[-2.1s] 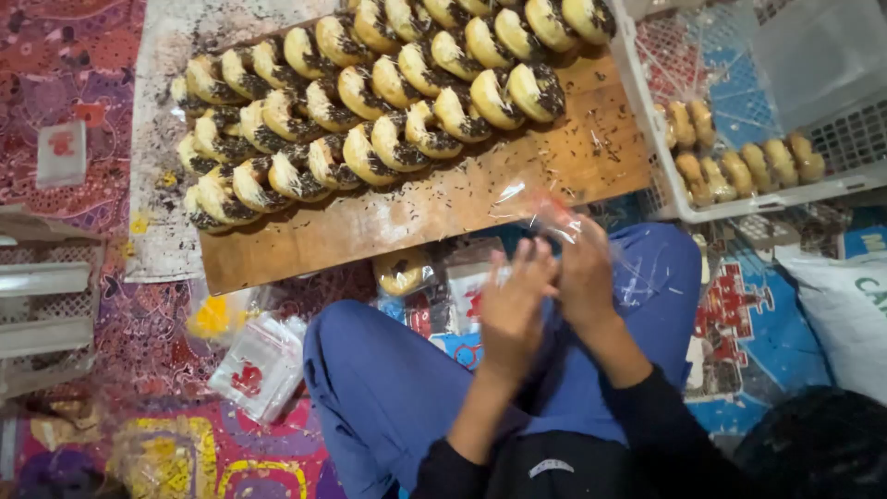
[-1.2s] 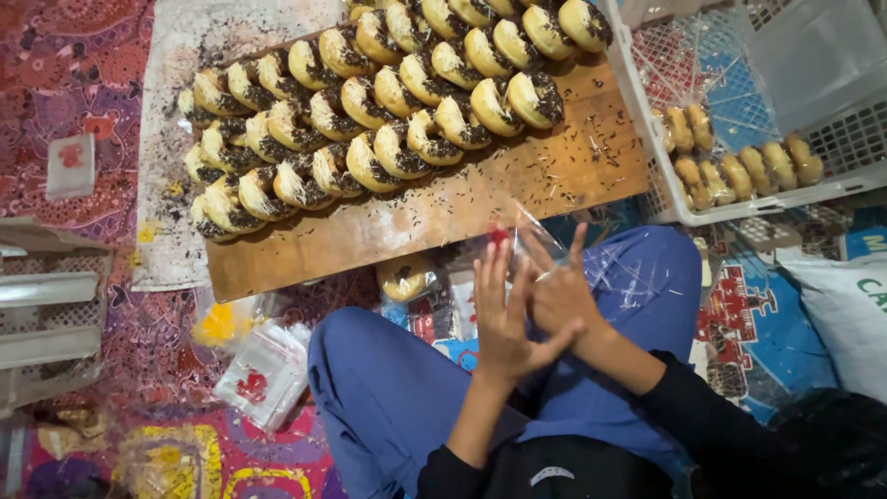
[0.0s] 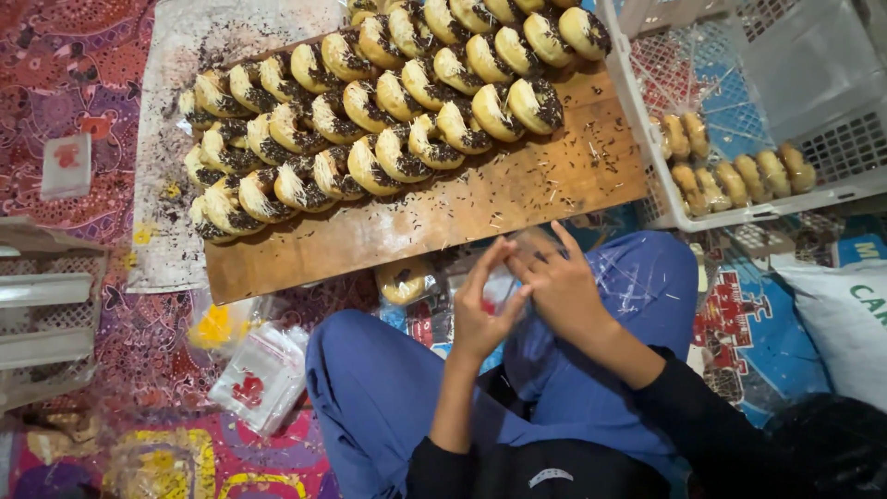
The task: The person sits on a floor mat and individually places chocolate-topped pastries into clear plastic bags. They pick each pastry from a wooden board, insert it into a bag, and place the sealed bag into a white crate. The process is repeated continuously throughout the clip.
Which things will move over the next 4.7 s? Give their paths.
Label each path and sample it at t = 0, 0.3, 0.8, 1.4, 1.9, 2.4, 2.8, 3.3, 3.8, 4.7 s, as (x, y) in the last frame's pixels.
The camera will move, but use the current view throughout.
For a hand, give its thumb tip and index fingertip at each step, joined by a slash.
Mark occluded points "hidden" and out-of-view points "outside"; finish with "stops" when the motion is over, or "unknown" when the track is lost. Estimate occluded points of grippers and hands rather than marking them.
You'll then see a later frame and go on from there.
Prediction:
chocolate-sprinkled donut: (535, 107) (535, 107) (533, 105) (589, 158) (437, 331) (402, 308) (446, 359) (449, 396) (340, 358) (367, 386)
clear plastic bag with red logo: (504, 284) (530, 241) (388, 302) (378, 336) (375, 304) (386, 308) (435, 348) (446, 391) (336, 358) (365, 387)
left hand: (525, 287)/(502, 244) (563, 305)/(578, 278) (347, 290)/(358, 283) (338, 325)/(351, 316) (336, 309)/(357, 285) (379, 307)/(393, 267) (413, 327)/(418, 300) (436, 353)/(440, 352) (331, 366)/(308, 337) (338, 349)/(344, 358)
right hand: (520, 286)/(506, 255) (525, 272)/(516, 229) (523, 142)/(544, 100) (570, 189)/(626, 130) (431, 358)/(484, 258) (421, 337)/(416, 266) (440, 348)/(427, 335) (432, 358)/(420, 338) (476, 331)/(456, 274) (379, 342)/(385, 338)

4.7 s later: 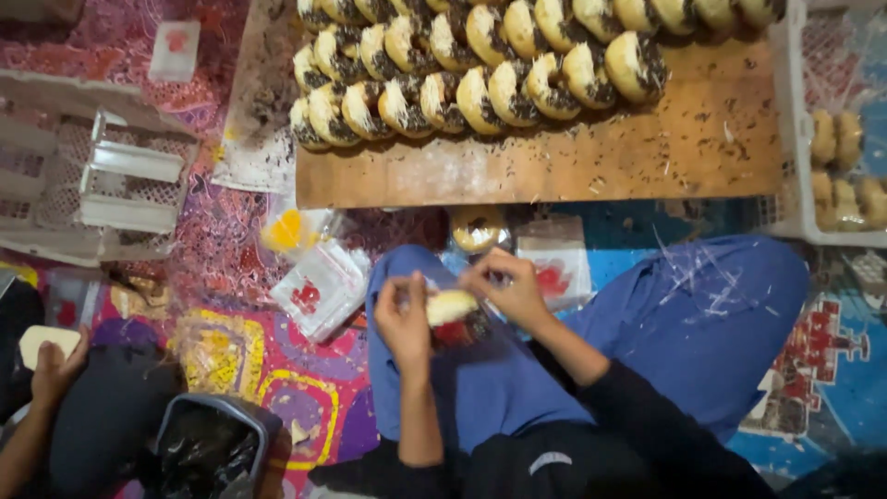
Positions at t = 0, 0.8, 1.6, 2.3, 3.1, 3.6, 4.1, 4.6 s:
chocolate-sprinkled donut: (452, 316) (417, 302) (478, 225) (443, 315) outside outside stops
clear plastic bag with red logo: (452, 316) (420, 304) (478, 228) (443, 315) outside outside stops
clear plastic bag with red logo: (552, 266) (552, 266) (552, 266) (552, 266) (552, 266) (552, 266) (547, 262) (667, 231)
stack of bagged donuts: (478, 230) (478, 230) (476, 233) (465, 358) outside outside stops
left hand: (417, 272)/(420, 283) (395, 310)/(394, 330) (468, 214)/(467, 214) (512, 390)/(444, 327) (618, 269)/(616, 246) (551, 276)/(549, 262) (520, 270)/(521, 263) (619, 306)/(561, 249)
right hand: (461, 275)/(467, 272) (454, 294)/(457, 296) (477, 209)/(484, 210) (481, 394)/(453, 319) outside (567, 258)/(566, 253) (551, 258)/(546, 244) (605, 269)/(618, 230)

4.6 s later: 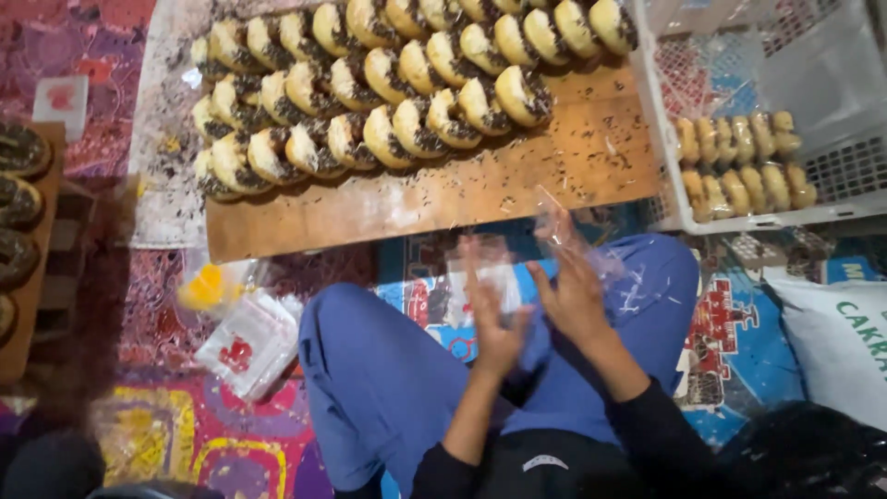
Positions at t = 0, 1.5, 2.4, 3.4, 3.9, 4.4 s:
chocolate-sprinkled donut: (524, 96) (409, 271) (481, 360) (398, 367) (381, 337) (423, 255)
clear plastic bag with red logo: (565, 236) (396, 270) (480, 353) (397, 365) (385, 341) (423, 257)
left hand: (532, 307)/(473, 263) (368, 283)/(367, 235) (461, 326)/(462, 334) (343, 331)/(362, 335) (355, 355)/(355, 367) (393, 275)/(387, 269)
right hand: (521, 278)/(526, 241) (420, 311)/(450, 236) (466, 332)/(450, 315) (398, 315)/(389, 317) (422, 333)/(422, 337) (480, 274)/(477, 264)

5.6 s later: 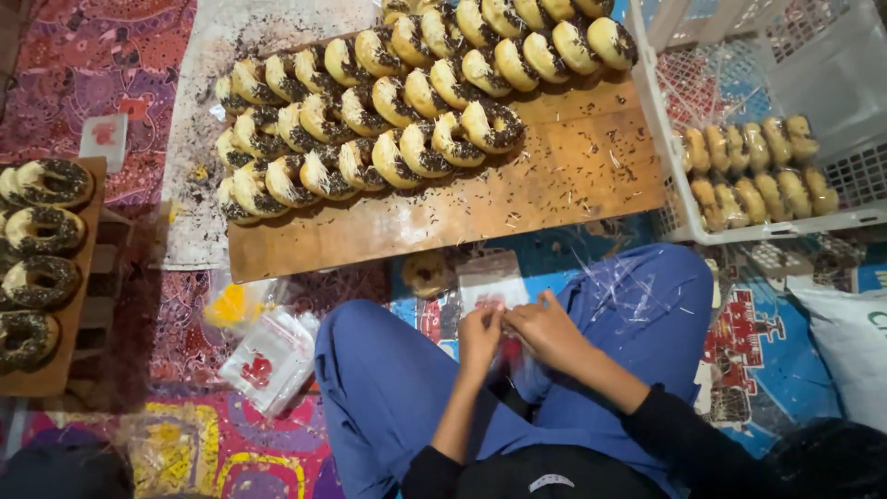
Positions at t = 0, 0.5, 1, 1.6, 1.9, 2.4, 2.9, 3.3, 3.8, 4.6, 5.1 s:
chocolate-sprinkled donut: (492, 126) (492, 126) (489, 126) (558, 171) (493, 288) (424, 303) (487, 365) (400, 355) (430, 356) (386, 344) (413, 278)
clear plastic bag with red logo: (509, 347) (538, 274) (399, 319) (398, 317) (404, 291) (410, 302) (479, 360) (396, 354) (420, 360) (391, 347) (415, 280)
clear plastic bag with red logo: (491, 283) (491, 283) (491, 283) (491, 283) (491, 283) (491, 283) (491, 283) (491, 283) (491, 283) (491, 283) (478, 299)
left hand: (498, 307)/(498, 310) (556, 343)/(569, 325) (358, 316)/(370, 303) (350, 317)/(366, 297) (358, 296)/(382, 271) (381, 301)/(408, 269) (454, 330)/(460, 326) (365, 344)/(374, 322) (362, 360)/(376, 334) (357, 363)/(358, 375) (398, 294)/(380, 285)
right hand: (516, 330)/(507, 317) (498, 306)/(514, 252) (474, 141)/(502, 122) (547, 206)/(593, 135) (497, 325)/(555, 229) (436, 359)/(427, 352) (456, 333)/(447, 310) (543, 269)/(548, 269) (428, 365)/(422, 310) (443, 335)/(454, 332) (488, 302)/(488, 292)

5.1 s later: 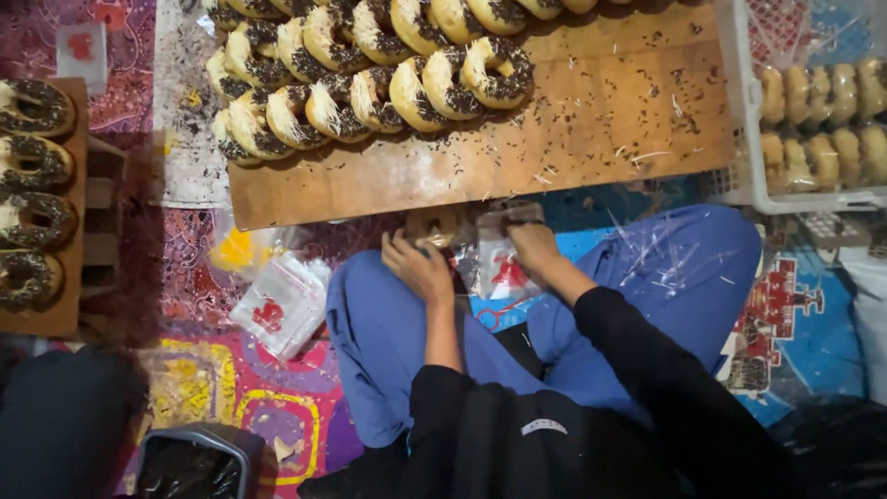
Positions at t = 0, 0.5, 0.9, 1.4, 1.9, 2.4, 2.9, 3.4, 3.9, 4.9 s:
chocolate-sprinkled donut: (498, 73) (498, 73) (498, 73) (514, 71) (565, 100) (454, 276) (455, 301) (488, 344) (422, 290) (397, 340)
clear plastic bag with red logo: (506, 255) (526, 283) (556, 203) (371, 269) (360, 273) (415, 255) (451, 299) (485, 337) (425, 296) (402, 341)
left hand: (418, 242)/(399, 232) (515, 260)/(513, 260) (600, 269)/(599, 235) (332, 255)/(343, 247) (315, 273)/(337, 256) (377, 260)/(391, 226) (398, 271)/(402, 246) (469, 304)/(467, 300) (418, 330)/(394, 292) (371, 358)/(374, 364)
right hand: (512, 252)/(513, 241) (538, 278)/(529, 269) (545, 239)/(535, 194) (491, 142)/(520, 80) (561, 146)/(626, 71) (466, 299)/(519, 238) (458, 299)/(443, 287) (468, 317)/(459, 298) (457, 321)/(457, 253) (442, 327)/(440, 331)

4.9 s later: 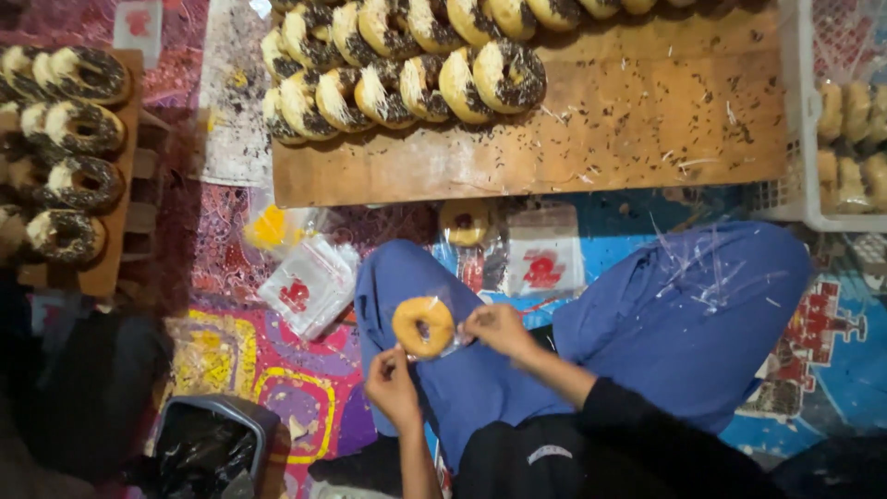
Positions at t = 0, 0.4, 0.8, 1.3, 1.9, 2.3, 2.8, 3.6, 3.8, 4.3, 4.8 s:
chocolate-sprinkled donut: (464, 220) (467, 223) (582, 291) (506, 304) (413, 294) (462, 216) (467, 213) stops
chocolate-sprinkled donut: (423, 326) (417, 306) (462, 220) (467, 212) (467, 212) hidden hidden hidden hidden hidden hidden
clear plastic bag with red logo: (464, 225) (471, 227) (585, 289) (506, 297) (416, 297) (464, 219) (467, 215) (476, 218) stops
clear plastic bag with red logo: (428, 327) (420, 310) (462, 223) (467, 214) (467, 214) hidden hidden hidden hidden hidden hidden
clear plastic bag with red logo: (543, 255) (543, 255) (543, 255) (543, 255) (543, 255) (543, 255) (543, 255) (542, 254) (543, 256) (543, 256) (610, 301)
left hand: (396, 341)/(398, 347) (383, 302)/(383, 316) (434, 223)/(428, 236) (472, 264)/(484, 261) (393, 316)/(380, 320) (439, 230)/(422, 236) (453, 234)/(444, 218) (500, 228)/(467, 224) (493, 222)/(454, 207) (523, 268)/(510, 253) (604, 275)/(599, 254)
right hand: (468, 317)/(466, 321) (505, 244)/(489, 235) (607, 263)/(604, 261) (540, 266)/(536, 267) (447, 293)/(450, 300) (487, 205)/(493, 201) (532, 205)/(531, 190) (552, 241)/(547, 237) (549, 239)/(546, 235) (552, 244)/(550, 237) (606, 301)/(596, 283)

